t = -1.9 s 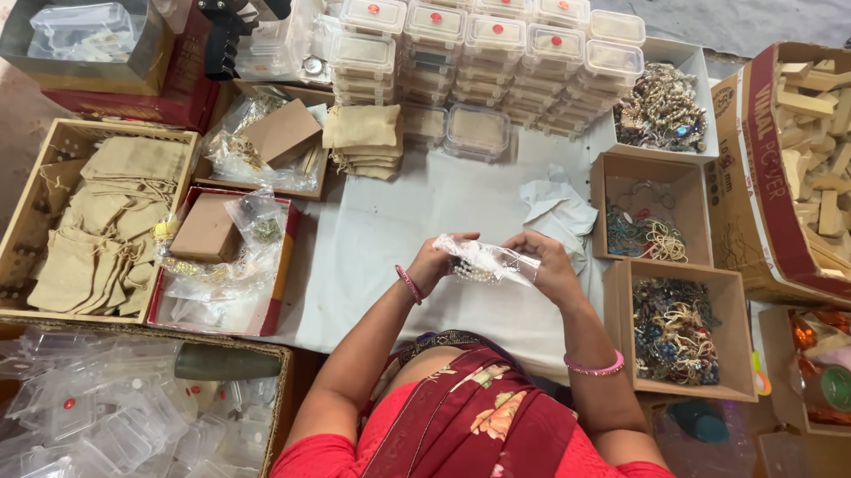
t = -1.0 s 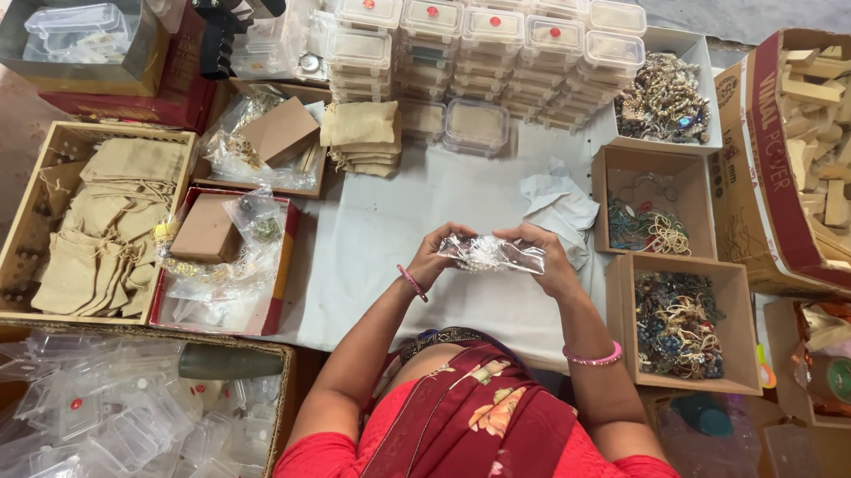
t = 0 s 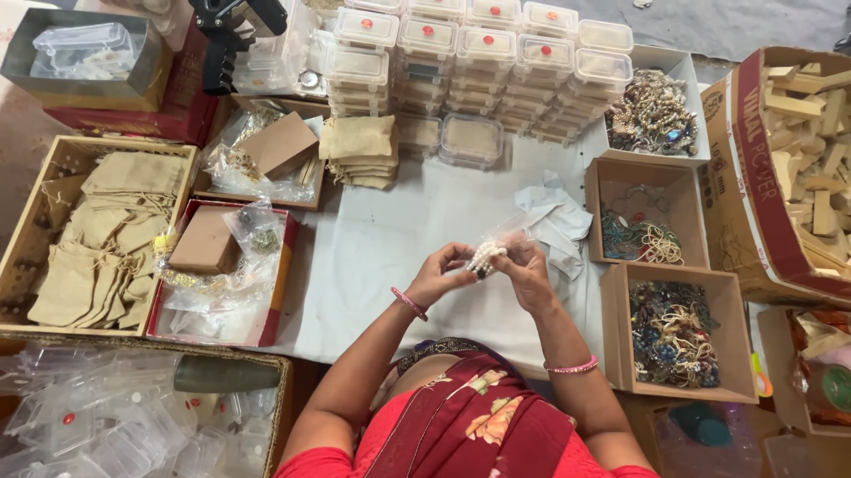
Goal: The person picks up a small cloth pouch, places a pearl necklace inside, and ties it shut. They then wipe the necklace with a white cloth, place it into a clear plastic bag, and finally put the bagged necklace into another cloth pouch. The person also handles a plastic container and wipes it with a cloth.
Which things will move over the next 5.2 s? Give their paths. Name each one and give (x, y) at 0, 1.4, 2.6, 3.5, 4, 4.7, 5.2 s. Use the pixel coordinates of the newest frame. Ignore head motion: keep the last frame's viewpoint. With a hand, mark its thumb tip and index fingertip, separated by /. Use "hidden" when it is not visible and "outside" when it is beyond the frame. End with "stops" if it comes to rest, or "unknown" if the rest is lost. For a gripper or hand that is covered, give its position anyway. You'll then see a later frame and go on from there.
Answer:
pearl necklace in clear plastic bag: (487, 256) (484, 273) (463, 264) (467, 259) (469, 261) (451, 263) (477, 264)
left hand: (471, 267)/(475, 255) (481, 276)/(481, 264) (462, 248)/(459, 238) (471, 267)/(471, 259) (471, 268)/(468, 257) (374, 247)/(372, 242) (129, 236)/(75, 242)
right hand: (495, 260)/(498, 244) (496, 260)/(490, 252) (465, 284)/(466, 251) (477, 262)/(482, 231) (481, 267)/(475, 246) (465, 260)/(459, 240) (491, 263)/(483, 254)

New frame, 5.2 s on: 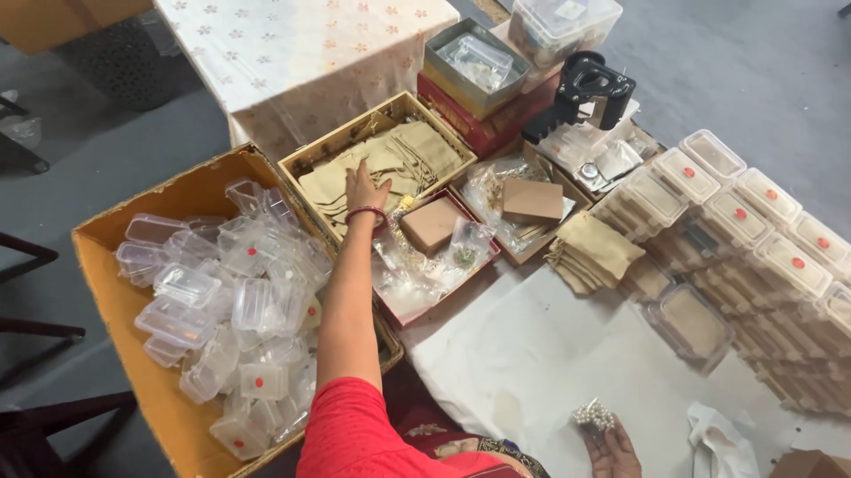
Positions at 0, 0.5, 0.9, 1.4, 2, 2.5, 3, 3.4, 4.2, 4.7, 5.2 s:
pearl necklace in clear plastic bag: (593, 417) (581, 417) (589, 420) (597, 414) (595, 419) (583, 411) (591, 407) (595, 401) (611, 415) (614, 418) hidden
beige drawstring cloth pouch: hidden (437, 154) (590, 365) (588, 367) (601, 370) (600, 372) (588, 366) (588, 363) (616, 379) (611, 389) (600, 426)
left hand: (391, 180)/(362, 159) (436, 176)/(435, 169) (571, 410)/(575, 408) (584, 390)/(584, 385) (592, 405)/(595, 398) (579, 392)/(579, 384) (580, 405)/(582, 386) (583, 382)/(585, 369) (605, 408)/(616, 390) (598, 404)/(619, 379) (619, 418)/(641, 392)
right hand: (609, 429)/(606, 414) (596, 429)/(594, 411) (603, 434)/(609, 425) (598, 430)/(610, 428) (606, 431)/(611, 435) (590, 430)/(595, 436) (593, 418)/(602, 421) (590, 413)/(596, 410) (603, 413)/(612, 407) (605, 413)/(617, 409) (621, 434)/(620, 417)

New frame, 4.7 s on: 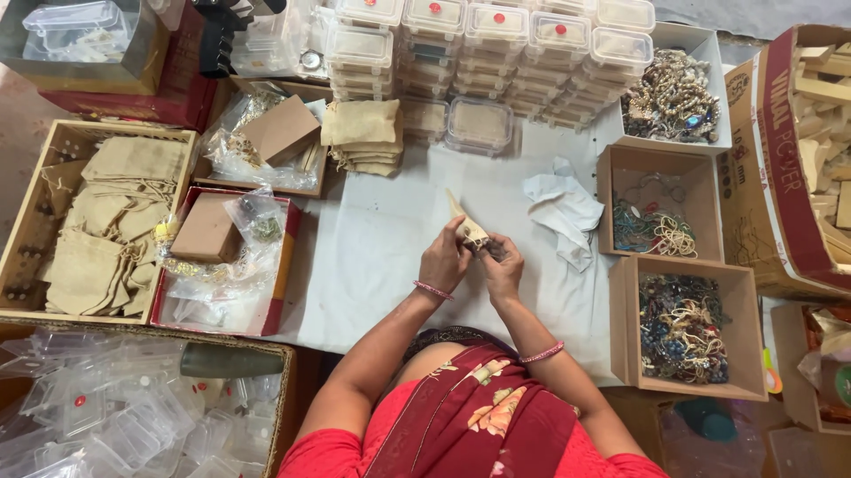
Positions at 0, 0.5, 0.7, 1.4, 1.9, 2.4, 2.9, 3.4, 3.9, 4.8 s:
beige drawstring cloth pouch: (467, 226) (481, 258) (480, 250) (483, 263) (476, 262) (463, 267) (479, 272) (544, 266) (553, 275) (553, 275)
white wiping cloth: (564, 210) (564, 210) (564, 210) (564, 210) (564, 210) (564, 210) (564, 210) (564, 210) (564, 210) (457, 274)
left hand: (466, 246)/(461, 216) (477, 247)/(473, 215) (466, 241)/(463, 241) (460, 239)/(463, 222) (467, 253)/(466, 250) (447, 268)/(455, 258) (462, 280)/(463, 265) (465, 278)/(478, 260) (461, 285)/(465, 276) (448, 272)/(440, 254)
right hand: (479, 245)/(485, 234) (498, 250)/(489, 239) (501, 230)/(492, 217) (488, 255)/(492, 245) (479, 254)/(478, 247) (476, 284)/(467, 263) (473, 284)/(477, 257) (541, 289)/(536, 269) (555, 239)/(565, 222) (463, 277)/(450, 254)

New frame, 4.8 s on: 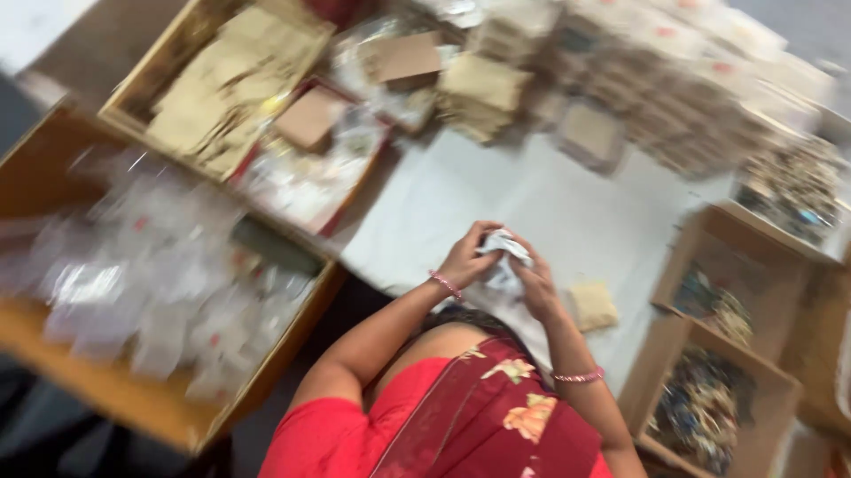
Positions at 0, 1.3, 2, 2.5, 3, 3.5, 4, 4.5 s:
white wiping cloth: (505, 255) (541, 244) (502, 279) (555, 306) (548, 286) (586, 210) (527, 228) (508, 210)
clear plastic container with red sticker: hidden hidden (464, 271) (538, 269) (533, 267) (520, 236) (508, 246) (497, 228)
left hand: (501, 247)/(500, 227) (303, 301)/(311, 285) (460, 256)/(475, 225) (531, 229)/(528, 218) (525, 274)/(534, 239) (508, 216)/(507, 233) (494, 223)/(500, 217) (461, 193)/(485, 210)
right hand: (510, 260)/(507, 233) (538, 237)/(550, 222) (500, 262)/(500, 243) (553, 288)/(545, 271) (548, 268)/(549, 251) (573, 228)/(588, 198) (529, 239)/(519, 224) (509, 226)/(498, 208)

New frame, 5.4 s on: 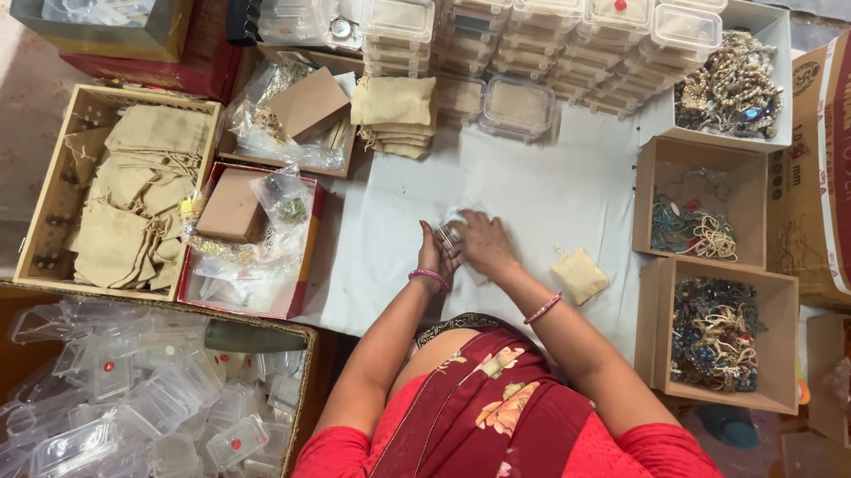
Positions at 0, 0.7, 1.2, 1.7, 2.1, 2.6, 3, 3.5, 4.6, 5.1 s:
white wiping cloth: (461, 218) (486, 225) (499, 225) (495, 201) (496, 230) (506, 226) (501, 226) (494, 200) (469, 243) (473, 227)
clear plastic container with red sticker: (465, 236) (478, 248) (483, 246) (479, 243) (472, 229) (477, 237) (476, 236) (474, 238) (470, 244) (483, 241)
left hand: (422, 222)/(455, 223) (448, 224)/(461, 220) (448, 225)/(462, 217) (467, 238)/(461, 219) (454, 229)/(454, 214) (455, 230)/(458, 216) (454, 230)/(458, 217) (424, 224)/(458, 219) (449, 218)/(463, 225) (445, 221)/(462, 228)
right hand: (463, 238)/(453, 224) (485, 230)/(476, 228) (495, 229)/(487, 227) (500, 221)/(488, 204) (484, 262)/(476, 237) (488, 256)/(486, 225) (489, 246)/(478, 226) (476, 221)/(475, 200) (475, 248)/(467, 228) (484, 239)/(472, 227)

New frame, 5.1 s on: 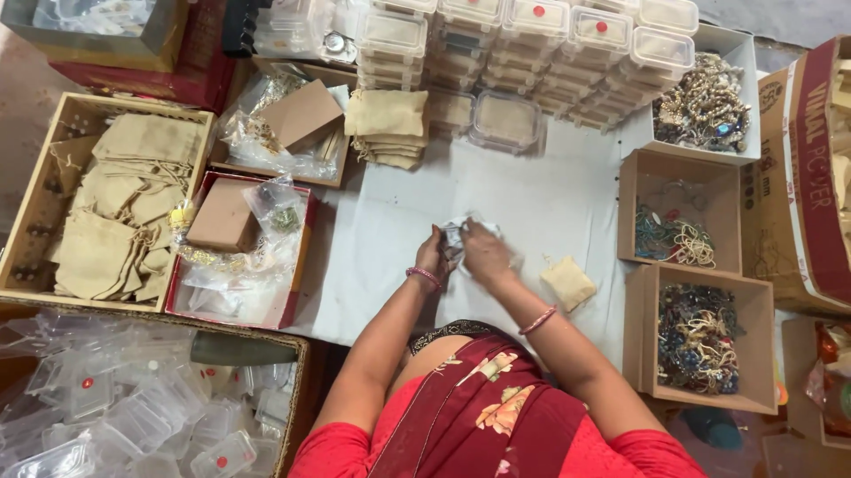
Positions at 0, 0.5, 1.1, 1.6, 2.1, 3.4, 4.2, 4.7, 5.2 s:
white wiping cloth: (463, 232) (466, 232) (445, 252) (455, 227) (460, 227) (480, 220) (460, 244) (457, 261) (534, 172)
left hand: (435, 227)/(451, 234) (432, 227)/(456, 226) (435, 225)/(456, 223) (430, 227)/(452, 223) (431, 228)/(447, 227) (434, 216)/(448, 209) (427, 211)/(451, 206) (427, 214)/(451, 208) (463, 225)/(427, 193)
right hand: (473, 244)/(462, 232) (463, 248)/(468, 235) (444, 249)/(453, 250) (454, 252)/(442, 240) (461, 248)/(445, 235) (480, 244)/(474, 225) (467, 257)/(454, 245) (462, 252)/(467, 243) (569, 251)/(594, 238)

